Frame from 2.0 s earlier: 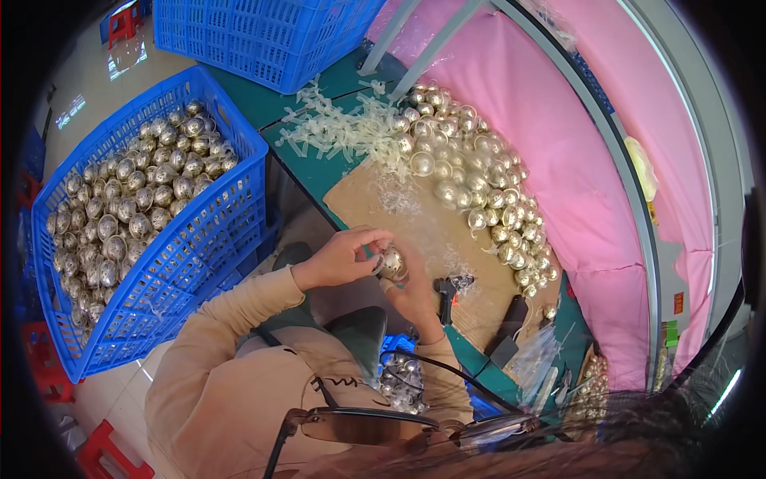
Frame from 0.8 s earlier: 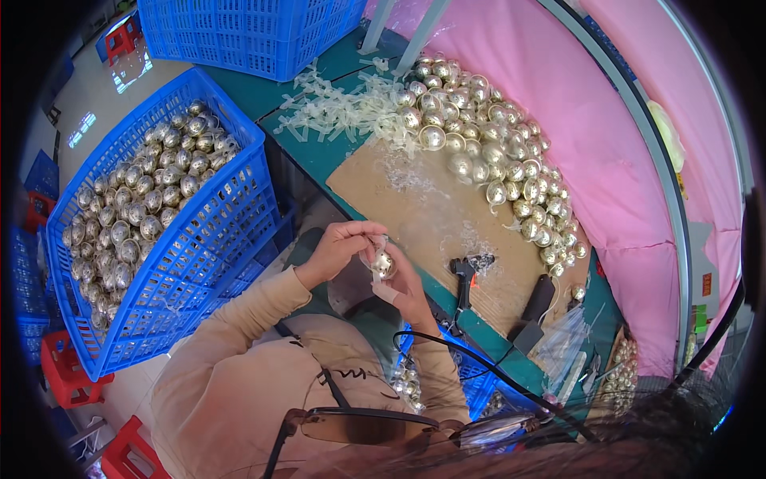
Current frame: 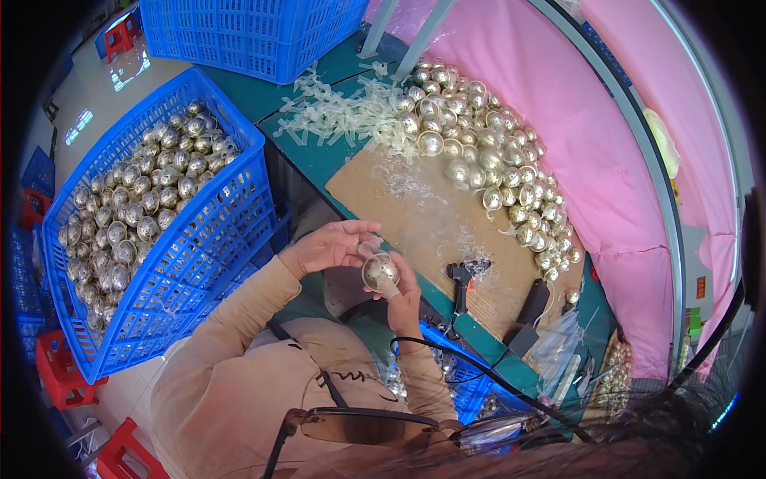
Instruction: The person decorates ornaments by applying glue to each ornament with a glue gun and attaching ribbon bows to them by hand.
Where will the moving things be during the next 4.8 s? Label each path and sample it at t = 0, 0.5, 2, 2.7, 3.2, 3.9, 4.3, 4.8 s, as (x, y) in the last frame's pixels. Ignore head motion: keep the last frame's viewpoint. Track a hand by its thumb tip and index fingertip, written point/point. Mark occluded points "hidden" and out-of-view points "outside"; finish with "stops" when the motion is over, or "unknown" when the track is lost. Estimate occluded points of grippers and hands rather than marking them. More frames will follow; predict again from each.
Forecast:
gold ball ornament: (379, 272) (379, 271) (369, 268) (366, 265) stops
black hot glue gun: (461, 275) (461, 275) (456, 279) (402, 298) (405, 302) (400, 306) stops
left hand: (352, 237)/(375, 224) (383, 288)/(402, 251) (381, 247)/(387, 259) (378, 245)/(385, 255) stops
right hand: (379, 281)/(388, 253) (381, 278)/(381, 256) (443, 296)/(444, 286) (388, 311)/(393, 305) stops

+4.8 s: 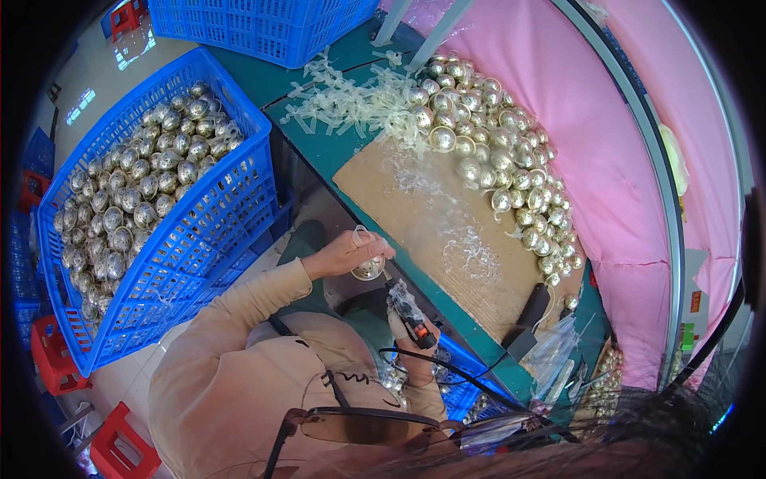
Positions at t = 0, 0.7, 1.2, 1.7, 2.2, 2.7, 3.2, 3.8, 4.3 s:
gold ball ornament: (367, 265) (369, 267) (360, 256) (342, 237) (327, 230) (349, 241) (351, 275) (355, 264) (362, 269)
black hot glue gun: (408, 311) (402, 310) (473, 281) (470, 268) stops
sheer cream ribbon bow: hidden hidden hidden hidden hidden (408, 212) (386, 252) (383, 241) (386, 241)
left hand: (382, 245)/(388, 256) (382, 246)/(388, 257) (372, 235)/(379, 245) (348, 213)/(360, 225) (331, 205)/(343, 218) (354, 211)/(370, 217) (383, 262)/(380, 268) (364, 235)/(381, 244) (363, 238)/(382, 243)
right hand: (392, 318)/(398, 306) (386, 316)/(391, 310) (454, 289)/(472, 288) (440, 197)/(451, 195) (431, 159)/(429, 160) (431, 216)/(422, 214) (396, 251)/(394, 255) (403, 254)/(398, 244) (383, 255)/(386, 246)

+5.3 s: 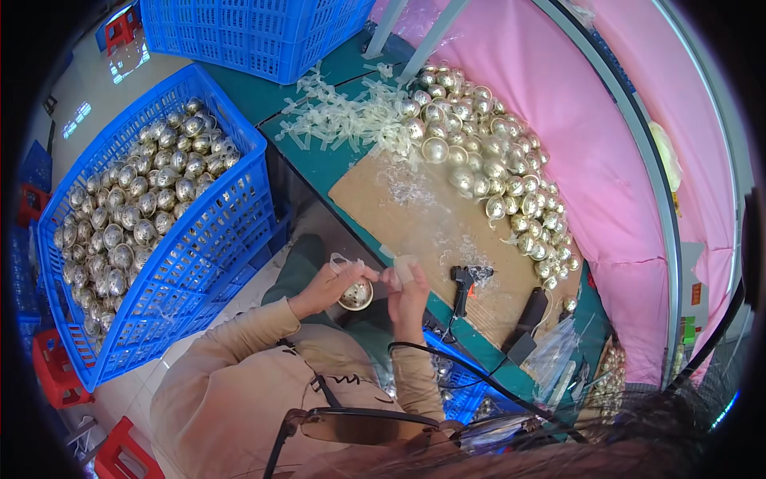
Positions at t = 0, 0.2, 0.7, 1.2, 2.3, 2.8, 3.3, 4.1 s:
sheer cream ribbon bow: (393, 257) (368, 285) (363, 282) (360, 283) (355, 294) (358, 285) stops
left hand: (360, 267)/(372, 278) (357, 252)/(370, 262) (363, 260)/(374, 269) (361, 265)/(370, 272) (343, 300)/(368, 252) (348, 294)/(364, 247) (352, 294)/(365, 249) (358, 295)/(359, 246)
right hand: (401, 264)/(399, 262) (391, 288)/(390, 286) (371, 285)/(369, 284) (365, 285)/(366, 285) (381, 276)/(371, 272) (342, 300)/(360, 269) (344, 300)/(361, 272) (367, 288)/(364, 271)

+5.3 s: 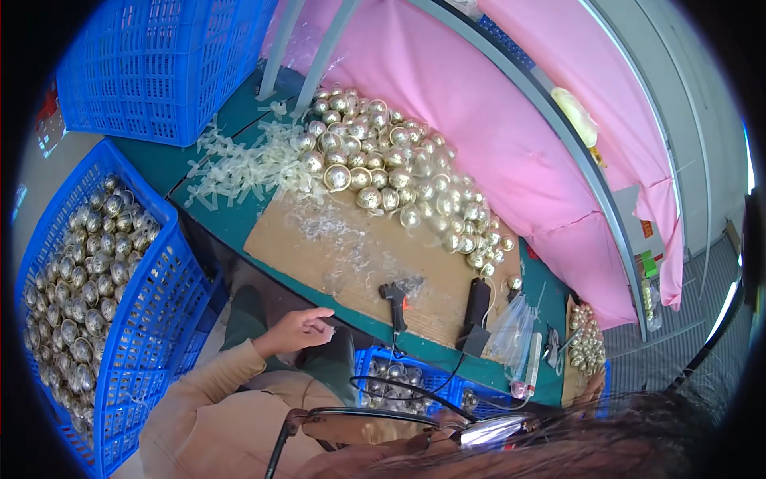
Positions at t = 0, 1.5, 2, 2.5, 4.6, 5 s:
gold ball ornament: (409, 217) (318, 290) (327, 289) (330, 296) (314, 317) (315, 319)
left hand: (326, 341)/(331, 314) (307, 283)/(321, 267) (310, 308)/(316, 281) (307, 312)/(303, 280) (280, 294)/(288, 278) (279, 294)/(288, 279)
right hand: (447, 399)/(447, 399) (329, 282)/(321, 267) (328, 286)/(328, 272) (324, 293)/(329, 282) (300, 334)/(317, 294) (296, 334)/(318, 297)

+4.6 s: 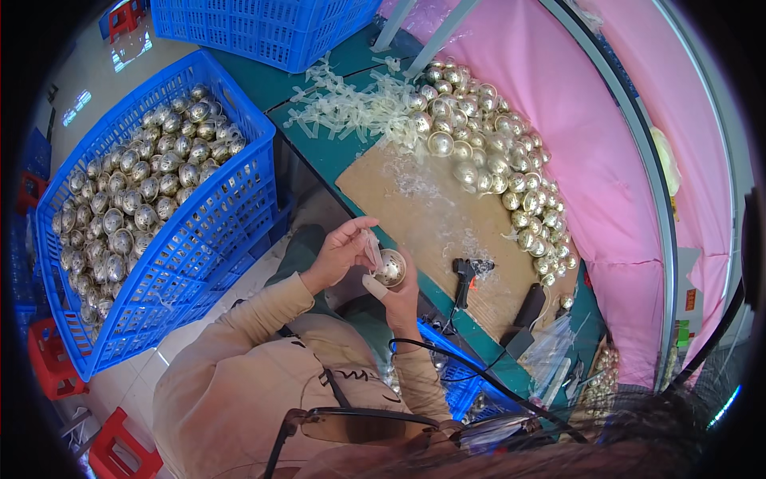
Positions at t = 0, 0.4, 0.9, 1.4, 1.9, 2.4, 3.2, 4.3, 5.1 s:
gold ball ornament: (389, 268) (389, 270) (391, 271) (392, 273) (389, 272) (389, 273) (381, 259) stops
black hot glue gun: (464, 271) (464, 271) (464, 271) (464, 271) (464, 271) (464, 271) (493, 272) (424, 290) (422, 293)
left hand: (363, 236)/(375, 223) (362, 236)/(375, 224) (362, 240)/(375, 228) (351, 239)/(367, 227) (385, 273)/(405, 250) (386, 257)/(401, 265) (388, 242)/(397, 250) stops
right hand: (370, 280)/(396, 247) (365, 280)/(396, 251) (371, 279)/(398, 255) (381, 279)/(397, 256) (375, 279)/(386, 252) (376, 282)/(396, 247) (484, 286)/(478, 281) (403, 299)/(410, 290) (398, 300)/(406, 291)

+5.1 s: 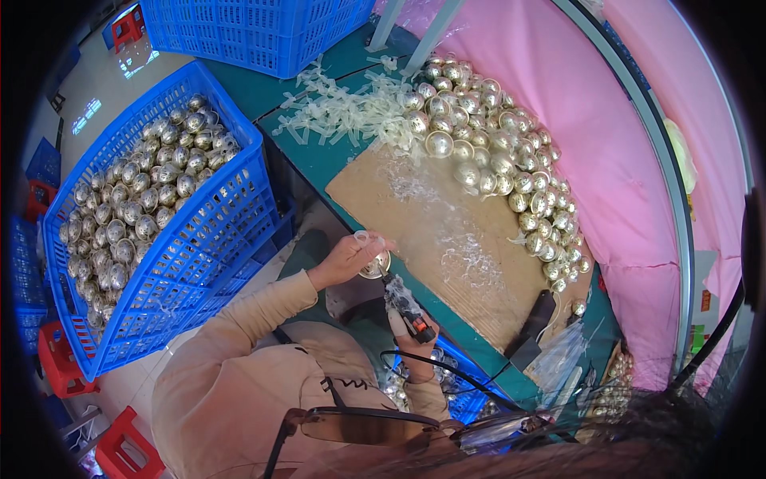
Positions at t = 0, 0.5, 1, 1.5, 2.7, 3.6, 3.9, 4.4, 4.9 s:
gold ball ornament: (373, 263) (363, 258) (341, 240) (322, 235) (344, 255) (331, 276) (331, 277) (330, 264) (341, 271)
black hot glue gun: (407, 308) (456, 295) (457, 273) stops
sheer cream ribbon bow: hidden hidden hidden hidden (369, 228) (364, 261) (363, 263) (369, 276) (348, 270)
left hand: (379, 246)/(390, 253) (366, 235)/(378, 240) (337, 220)/(353, 226) (318, 213)/(334, 221) (354, 232)/(366, 240) (350, 265)/(357, 267) (350, 267)/(357, 267) (339, 244)/(350, 254) (349, 248)/(361, 256)
right hand: (390, 312)/(399, 302) (438, 299)/(449, 296) (442, 213)/(452, 211) (426, 175)/(428, 170) (376, 249)/(377, 243) (375, 265)/(374, 256) (371, 268)/(370, 261) (386, 276)/(383, 270) (358, 279)/(355, 274)

